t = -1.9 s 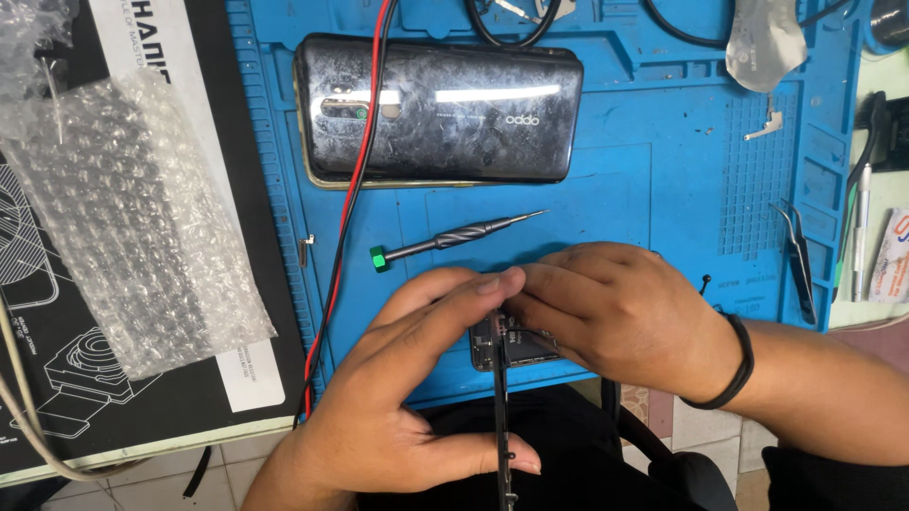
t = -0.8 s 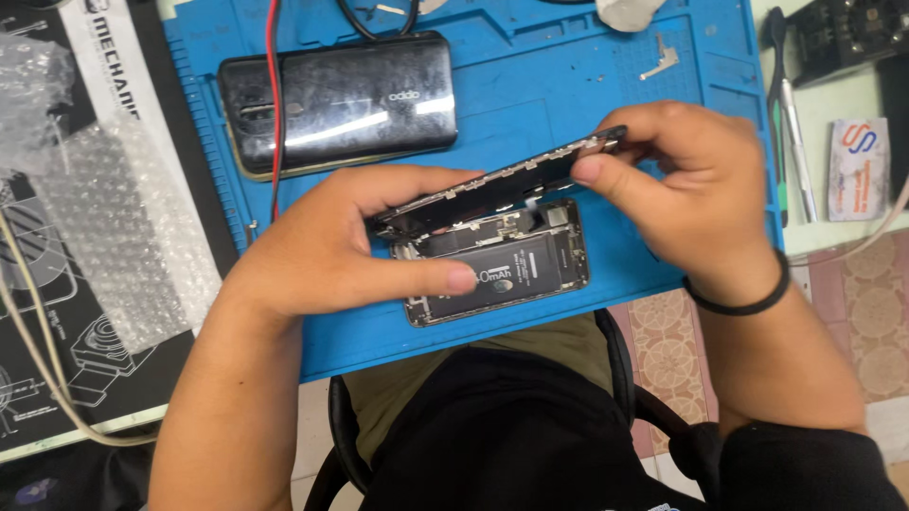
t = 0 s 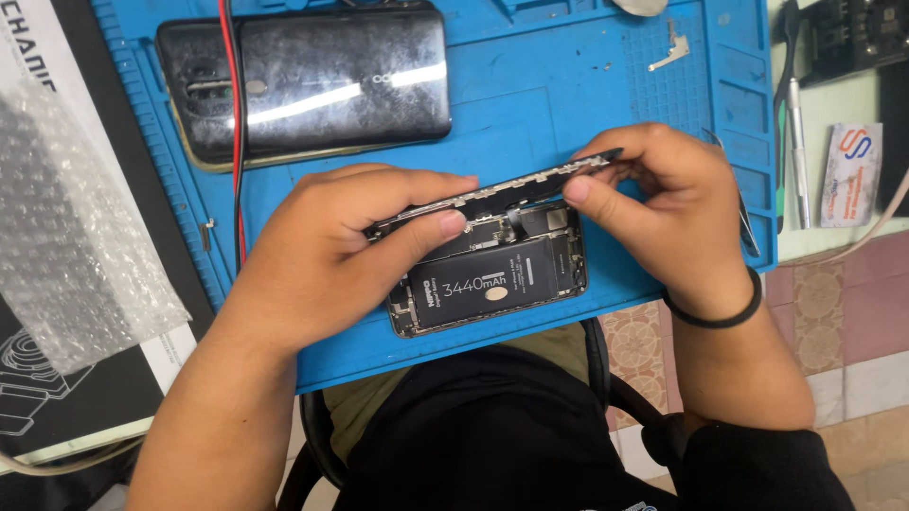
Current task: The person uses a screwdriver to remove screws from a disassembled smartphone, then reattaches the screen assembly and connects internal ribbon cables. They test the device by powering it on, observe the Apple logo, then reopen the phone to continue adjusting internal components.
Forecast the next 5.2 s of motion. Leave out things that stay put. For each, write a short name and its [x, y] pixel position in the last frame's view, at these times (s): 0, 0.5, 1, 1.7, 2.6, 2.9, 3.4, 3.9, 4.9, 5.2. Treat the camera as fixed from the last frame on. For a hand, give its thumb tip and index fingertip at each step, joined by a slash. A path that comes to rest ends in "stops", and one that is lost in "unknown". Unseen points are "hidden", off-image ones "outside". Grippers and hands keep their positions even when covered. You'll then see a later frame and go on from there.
left hand: [455, 225]/[471, 188] [464, 230]/[480, 192] [463, 224]/[484, 188] [470, 222]/[489, 192] [467, 211]/[493, 179] [465, 211]/[491, 184] [463, 211]/[490, 186] [456, 218]/[485, 188] [456, 215]/[482, 185] [458, 219]/[489, 191]
right hand: [570, 189]/[587, 160] [548, 269]/[563, 249] [529, 276]/[532, 243] [525, 267]/[530, 232] [545, 260]/[537, 222] [536, 262]/[538, 223] [521, 282]/[532, 230] [512, 282]/[535, 223] [546, 264]/[546, 228] [550, 260]/[552, 227]

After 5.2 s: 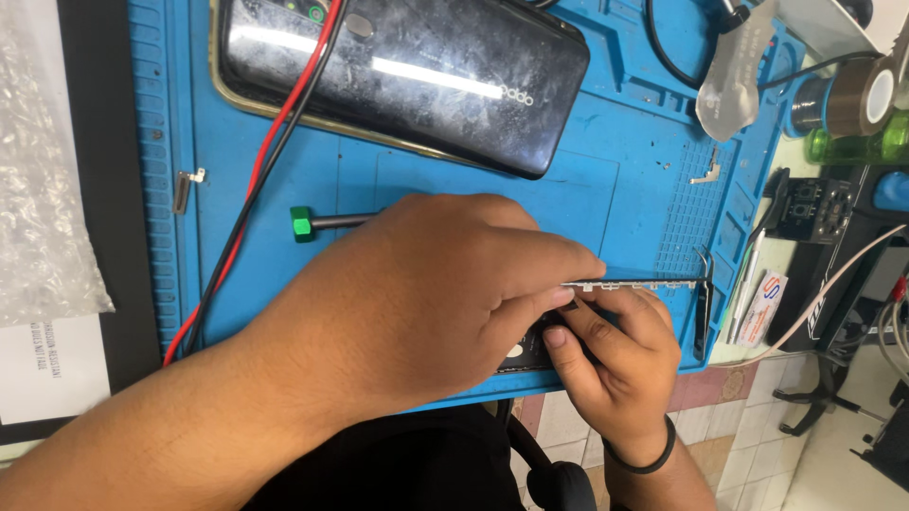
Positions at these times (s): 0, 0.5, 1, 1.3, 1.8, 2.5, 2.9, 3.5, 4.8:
left hand: [552, 299]/[588, 278] [548, 297]/[583, 275] [540, 305]/[575, 278] [539, 305]/[577, 276] [551, 302]/[575, 278] [547, 308]/[573, 279] [547, 309]/[575, 280] [548, 314]/[577, 278] [541, 291]/[573, 262]
right hand: [546, 326]/[561, 298] [511, 345]/[550, 297] [515, 343]/[550, 302] [510, 344]/[547, 300] [510, 341]/[550, 302] [534, 343]/[569, 314] [529, 347]/[551, 310] [527, 350]/[546, 300] [524, 357]/[541, 300]

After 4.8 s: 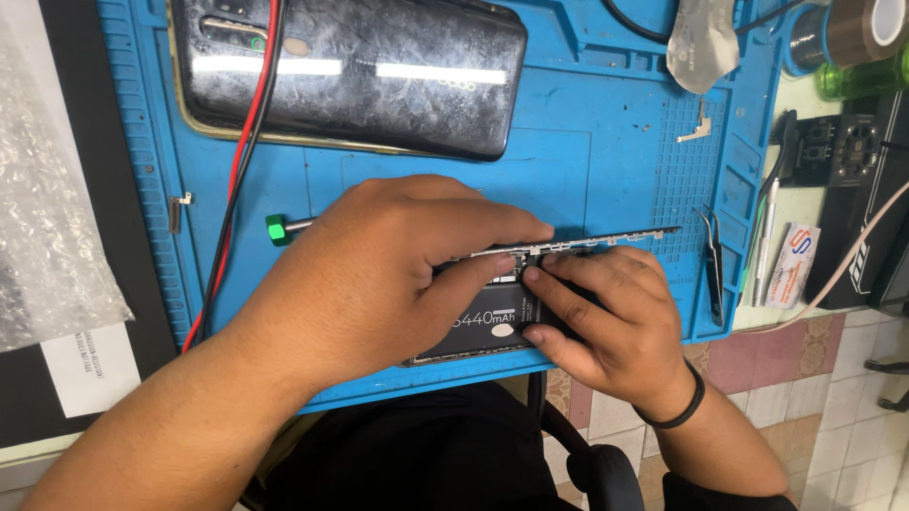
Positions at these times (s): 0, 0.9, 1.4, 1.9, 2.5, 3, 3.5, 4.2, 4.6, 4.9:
right hand: [522, 333]/[532, 276] [526, 319]/[532, 277] [525, 316]/[535, 279] [519, 321]/[534, 287] [528, 321]/[537, 282] [525, 325]/[541, 284] [541, 308]/[544, 275] [515, 341]/[533, 267] [518, 350]/[533, 271] [558, 286]/[566, 266]

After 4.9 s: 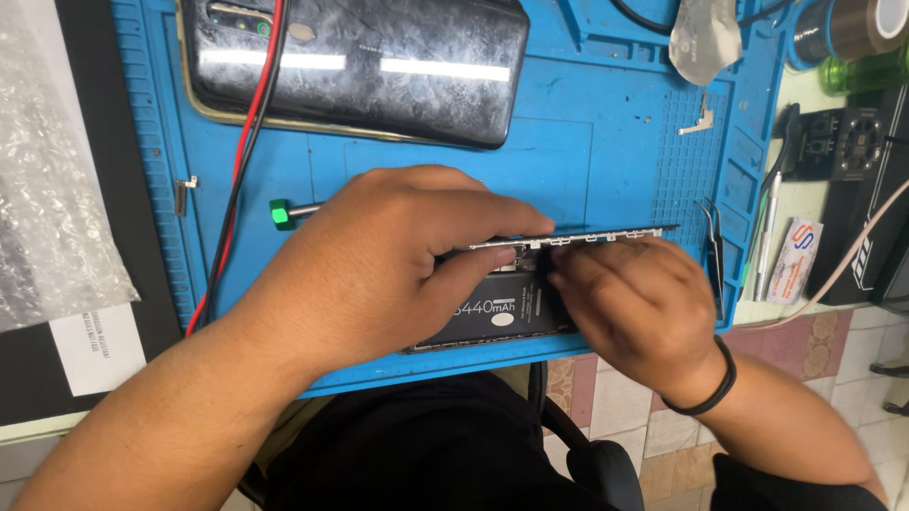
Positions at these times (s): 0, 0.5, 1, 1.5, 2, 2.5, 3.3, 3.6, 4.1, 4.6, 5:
right hand: [557, 276]/[565, 256] [537, 260]/[560, 258] [535, 264]/[552, 268] [537, 267]/[565, 279] [539, 290]/[534, 268] [531, 300]/[539, 270] [512, 338]/[533, 260] [515, 331]/[525, 261] [521, 326]/[537, 266] stops

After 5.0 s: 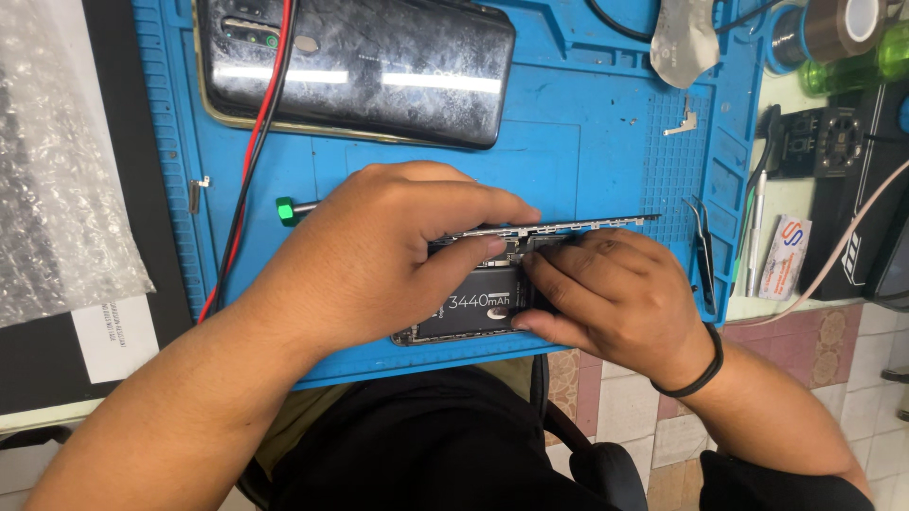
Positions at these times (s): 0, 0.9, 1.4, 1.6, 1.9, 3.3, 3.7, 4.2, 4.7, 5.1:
right hand: [516, 322]/[533, 265] [520, 320]/[530, 263] [517, 330]/[530, 264] [516, 326]/[529, 268] [515, 326]/[534, 275] [506, 331]/[521, 265] [504, 322]/[522, 269] [499, 318]/[521, 269] stops

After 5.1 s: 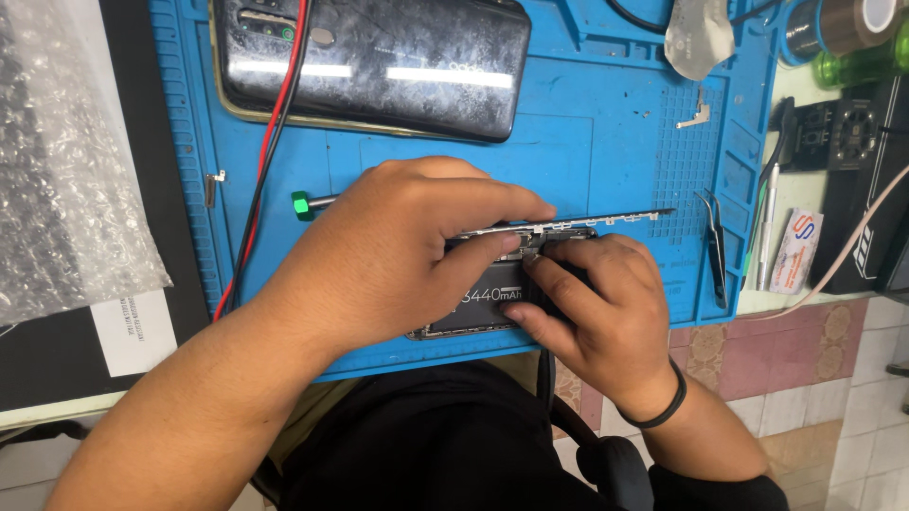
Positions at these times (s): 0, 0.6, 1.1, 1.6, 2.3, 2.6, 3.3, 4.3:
black smartphone screen assembly: [550, 224] [547, 218] [534, 225] [524, 248] [525, 286] [516, 286] [507, 286] [509, 288]
opened smartphone body with battery: [504, 282] [504, 282] [504, 282] [504, 282] [527, 294] [517, 293] [506, 292] [509, 294]
left hand: [515, 244]/[543, 212] [517, 245]/[541, 209] [506, 249]/[526, 218] [508, 290]/[523, 247] [475, 360]/[544, 212] [452, 347]/[528, 203] [436, 352]/[504, 201] [436, 355]/[495, 191]
right hand: [508, 312]/[531, 265] [613, 253]/[670, 231] [629, 222]/[652, 215] [620, 240]/[635, 230] [578, 322]/[596, 281] [560, 335]/[583, 291] stops

